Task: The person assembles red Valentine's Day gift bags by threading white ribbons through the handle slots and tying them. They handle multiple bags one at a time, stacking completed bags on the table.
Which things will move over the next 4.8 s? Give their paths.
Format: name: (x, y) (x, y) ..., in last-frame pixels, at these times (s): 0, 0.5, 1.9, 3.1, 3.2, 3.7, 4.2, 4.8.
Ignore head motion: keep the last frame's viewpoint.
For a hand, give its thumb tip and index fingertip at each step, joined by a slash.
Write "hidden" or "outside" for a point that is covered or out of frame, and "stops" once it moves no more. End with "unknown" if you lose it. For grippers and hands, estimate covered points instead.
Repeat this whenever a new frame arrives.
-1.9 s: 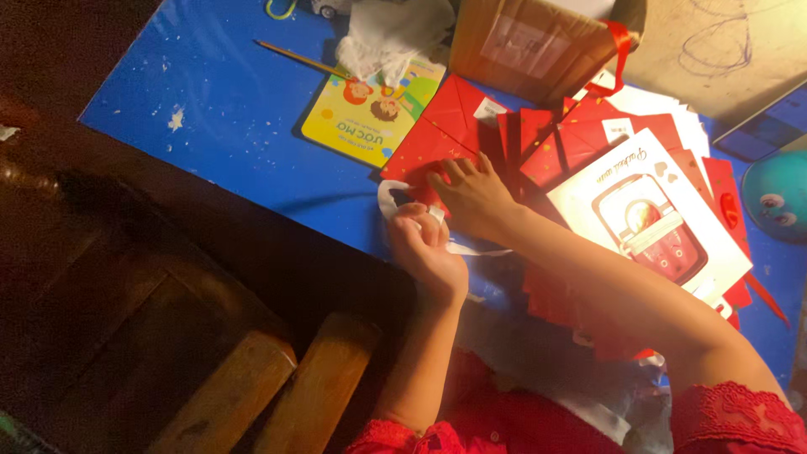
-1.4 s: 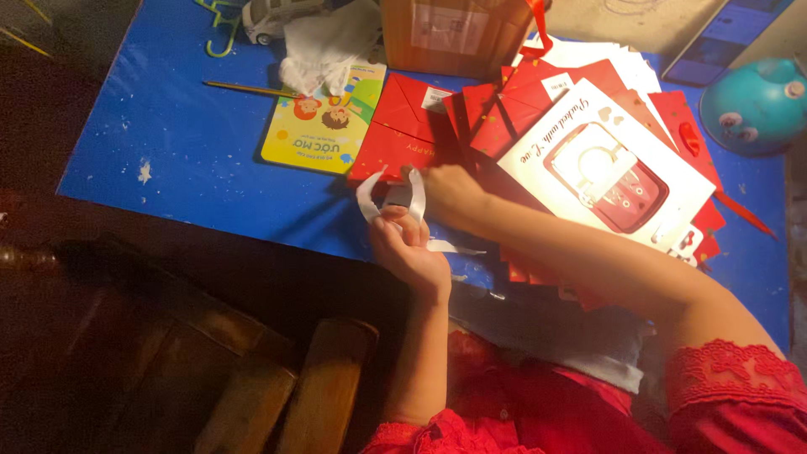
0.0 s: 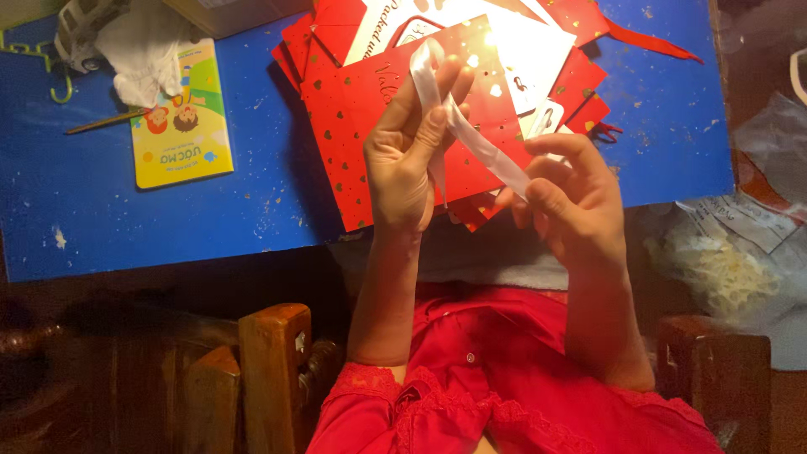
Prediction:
red Valentine gift bag with gold hearts: (410, 124) (410, 124) (397, 135) (408, 128) (408, 126) (418, 130) (409, 131) (404, 133)
white ribbon: (485, 151) (516, 156) (500, 183) (452, 157) (445, 153) (434, 113) (445, 125) (400, 147)
white ribbon: (426, 88) (418, 73) (411, 128) stops
left hand: (436, 107)/(433, 62) (425, 111)/(407, 65) (458, 181)/(463, 152) (420, 157)/(420, 155) (400, 147)/(399, 146) (381, 78)/(376, 77) (388, 91)/(396, 79) (306, 113)/(309, 99)
right hand: (535, 185)/(533, 146) (637, 190)/(626, 184) (486, 171)/(487, 166) (487, 157)/(493, 146) (488, 155)/(493, 143) (491, 155)/(498, 143) (486, 169)/(495, 130) (480, 173)/(479, 160)

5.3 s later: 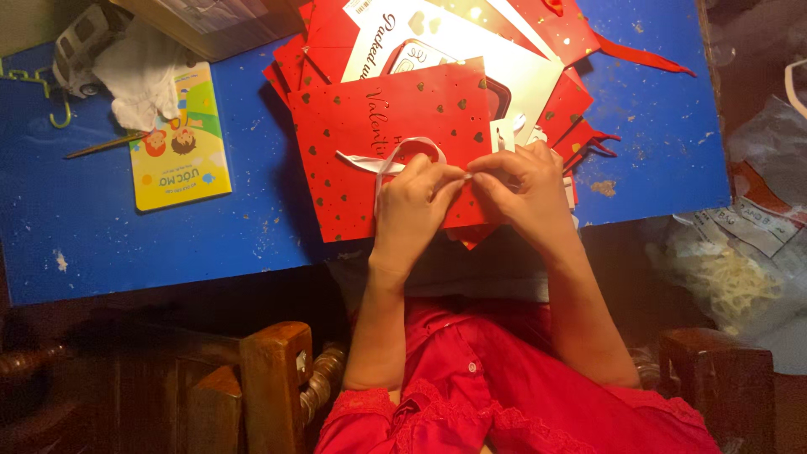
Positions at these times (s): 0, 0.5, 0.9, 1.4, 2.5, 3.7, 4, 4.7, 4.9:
white ribbon: (464, 177) (445, 171) (453, 183) (421, 170) (389, 200) (443, 219) (441, 220) (456, 199) (462, 181)
left hand: (464, 183)/(459, 168) (422, 167)/(423, 168) (436, 174)/(443, 176) (302, 182)/(307, 154) (232, 253)/(232, 229) (462, 118)/(464, 133) (462, 117)/(459, 127) (473, 106)/(461, 115) (474, 114)/(468, 116)
right hand: (475, 181)/(473, 170) (473, 184)/(472, 172) (475, 185)/(474, 172) (476, 183)/(476, 170) (481, 171)/(479, 160) (502, 175)/(489, 155) (499, 176)/(487, 162) (506, 137)/(498, 111) (495, 115)/(489, 93)

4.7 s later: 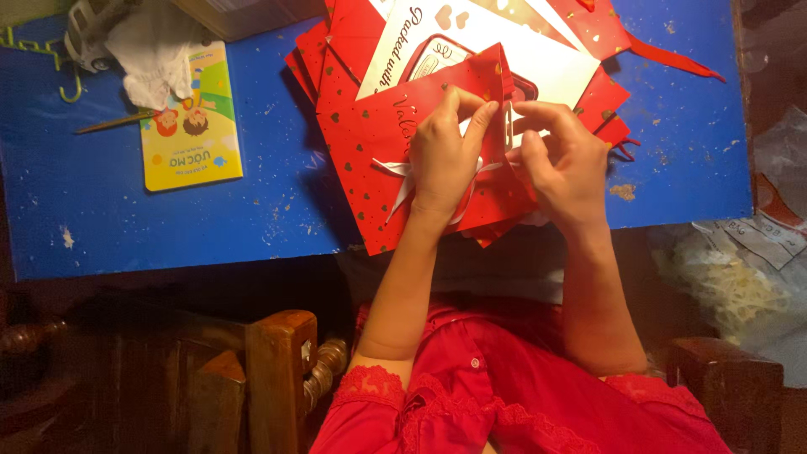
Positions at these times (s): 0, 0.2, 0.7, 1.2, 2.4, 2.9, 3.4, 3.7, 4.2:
red Valentine gift bag with gold hearts: (419, 145) (420, 147) (424, 149) (429, 145) (432, 146) (430, 141) (453, 136) (431, 116) (469, 151)
white ribbon: (469, 195) (476, 178) (466, 201) (458, 178) (484, 145) (555, 83) (559, 110) (512, 134) (472, 178)
white ribbon: (397, 173) (397, 173) (397, 173) (397, 173) (397, 173) (397, 173) (397, 173) (389, 176) (386, 201)
left hand: (493, 102)/(479, 111) (493, 111)/(486, 112) (483, 117)/(478, 100) (463, 115)/(461, 90) (458, 106)/(467, 90) (484, 160)/(479, 128) (530, 189)/(502, 111) (493, 170)/(484, 155) (443, 216)/(448, 198)
right hand: (525, 135)/(519, 108) (515, 112)/(510, 90) (514, 109)/(511, 107) (540, 95)/(537, 76) (542, 77)/(539, 88) (619, 65)/(608, 63) (620, 98)/(598, 96) (530, 131)/(529, 130) (480, 230)/(476, 214)

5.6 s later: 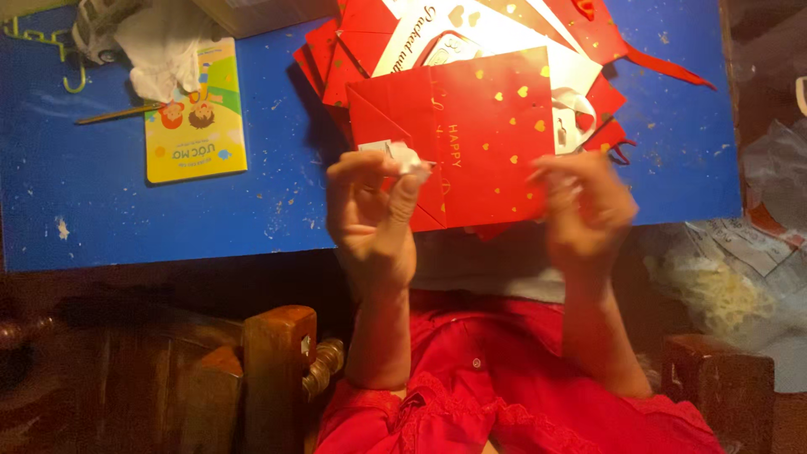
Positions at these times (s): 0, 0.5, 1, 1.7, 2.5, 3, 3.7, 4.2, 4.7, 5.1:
red Valentine gift bag with gold hearts: (454, 139) (454, 139) (454, 139) (454, 139) (437, 138) (427, 129) stops
white ribbon: (403, 160) (469, 188) (510, 228) (619, 246) (629, 241) (534, 167) (519, 153) (481, 179) (464, 185) (462, 181)
left hand: (417, 178)/(386, 170) (486, 221)/(466, 225) (484, 255)/(476, 266) (521, 207)/(506, 183) (526, 203)/(512, 139) (469, 196)/(468, 170) (467, 193)/(465, 165) (463, 185)/(466, 178) (468, 191)/(469, 176) (450, 182)/(453, 179)
right hand: (543, 173)/(537, 165) (501, 181)/(455, 180) (573, 170)/(545, 163) (781, 243)/(764, 252) (688, 228)/(668, 226) (516, 187)/(519, 179) (487, 188)/(490, 184) (492, 193)/(498, 185) (496, 191)/(498, 181) (486, 192)/(500, 166)

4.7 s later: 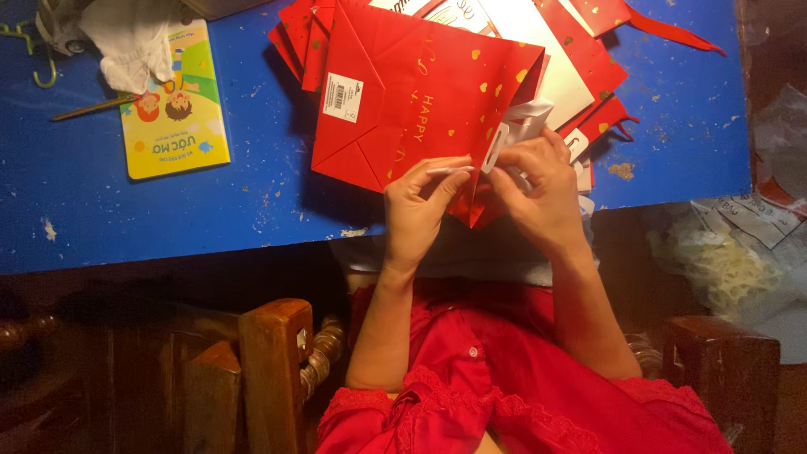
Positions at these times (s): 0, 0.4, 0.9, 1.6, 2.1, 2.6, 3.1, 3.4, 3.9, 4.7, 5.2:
white ribbon: (451, 170) (447, 167) (429, 170) (426, 190) (463, 187) (459, 187) (413, 174) (400, 174) (413, 176) (374, 190) (467, 144)
left hand: (462, 172)/(463, 157) (443, 164)/(446, 160) (473, 173)/(471, 152) (478, 173)/(479, 151) (470, 166)/(467, 159) (465, 167)/(464, 164) (408, 149)/(410, 159) (379, 144)/(388, 149) (363, 154)/(373, 143) (249, 159)/(258, 138) (485, 134)/(479, 137)
right hand: (492, 171)/(493, 161) (481, 173)/(496, 145) (492, 169)/(498, 139) (494, 168)/(498, 144) (496, 184)/(491, 159) (496, 177)/(486, 155) (492, 179)/(490, 167) (494, 180)/(487, 160) (498, 174)/(493, 144) (505, 162)/(511, 125) (502, 172)/(522, 106)

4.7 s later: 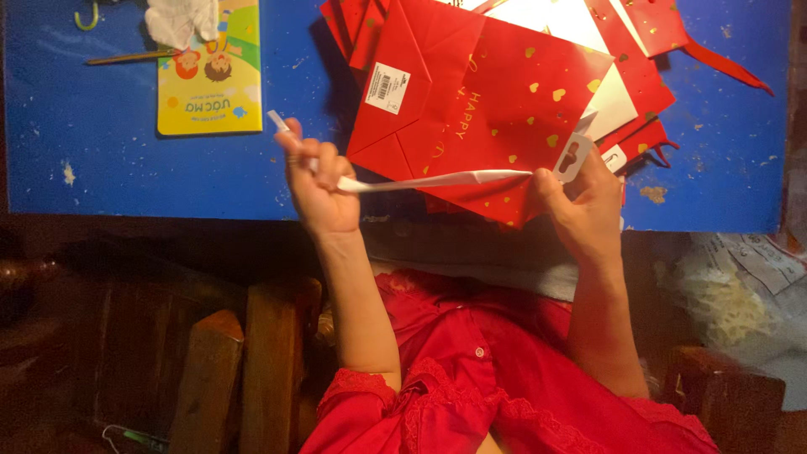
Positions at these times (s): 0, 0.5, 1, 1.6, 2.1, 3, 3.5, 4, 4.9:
red Valentine gift bag with gold hearts: (474, 107) (467, 111) (463, 114) (456, 146) stops
white ribbon: (403, 184) (508, 150) (484, 158) (482, 208) (478, 211) (510, 150) (511, 147) (512, 149) (612, 126)
left hand: (285, 135)/(297, 115) (528, 144)/(521, 145) (507, 147)/(496, 150) (519, 142)/(514, 146) (520, 140)/(514, 142) (509, 135)/(511, 134) (506, 133)/(510, 131) (506, 127)/(510, 132) (551, 187)/(539, 135)
right hand: (539, 174)/(551, 138) (534, 184)/(565, 120) (529, 197)/(536, 145) (568, 151)/(542, 136) (542, 142)/(532, 131) (596, 129)/(612, 107) (603, 122)/(601, 119) (593, 123)/(595, 117) (663, 107)/(664, 105)

